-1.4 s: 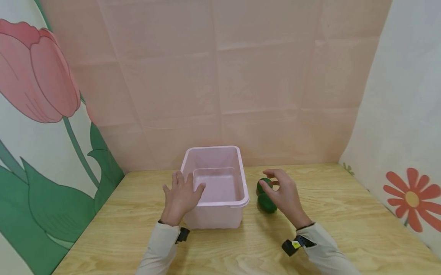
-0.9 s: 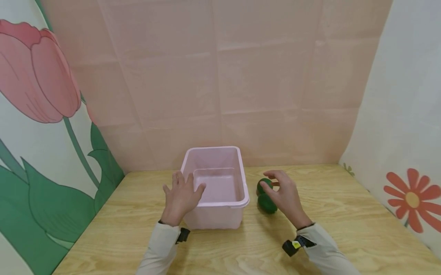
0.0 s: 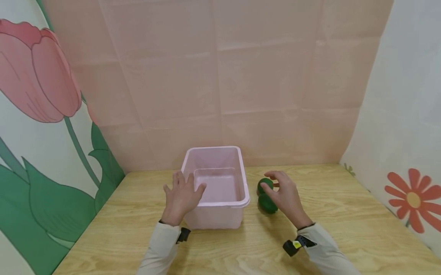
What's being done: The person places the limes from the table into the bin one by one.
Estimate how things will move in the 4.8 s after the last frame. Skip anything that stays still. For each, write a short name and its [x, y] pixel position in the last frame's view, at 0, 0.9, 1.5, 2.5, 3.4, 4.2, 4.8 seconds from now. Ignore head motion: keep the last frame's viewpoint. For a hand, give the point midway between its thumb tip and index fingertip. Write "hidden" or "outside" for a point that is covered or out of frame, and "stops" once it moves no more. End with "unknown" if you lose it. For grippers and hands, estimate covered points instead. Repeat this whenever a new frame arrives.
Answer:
right hand: [271, 179] [271, 182] [271, 183] [270, 186] [271, 189] [270, 191] [270, 194]

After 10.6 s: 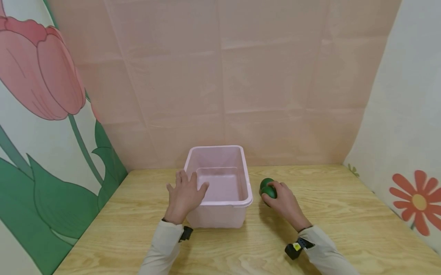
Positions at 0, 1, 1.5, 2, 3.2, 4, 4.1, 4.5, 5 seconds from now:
green lime: [269, 193] [270, 190] [270, 189] [270, 188] [271, 186] [271, 184] stops
right hand: [274, 190] [276, 186] [276, 184] [276, 183] [277, 179] stops

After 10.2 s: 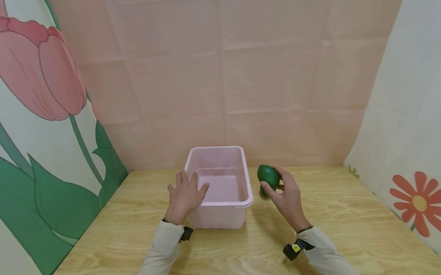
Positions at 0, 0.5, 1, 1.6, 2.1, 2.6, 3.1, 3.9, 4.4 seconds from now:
green lime: [269, 176] [268, 177] [267, 176] [266, 176] [266, 176] [264, 176] [263, 176] [258, 177] [257, 177]
right hand: [276, 175] [276, 176] [276, 176] [275, 176] [275, 176] [274, 177] [273, 177] [270, 179] [268, 179]

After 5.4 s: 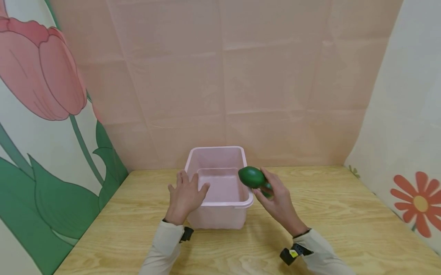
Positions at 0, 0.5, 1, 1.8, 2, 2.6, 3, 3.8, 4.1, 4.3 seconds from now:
green lime: [252, 177] [250, 179] [238, 186] [213, 177] stops
right hand: [265, 180] [264, 182] [262, 183] [268, 180] [270, 179] [272, 178] stops

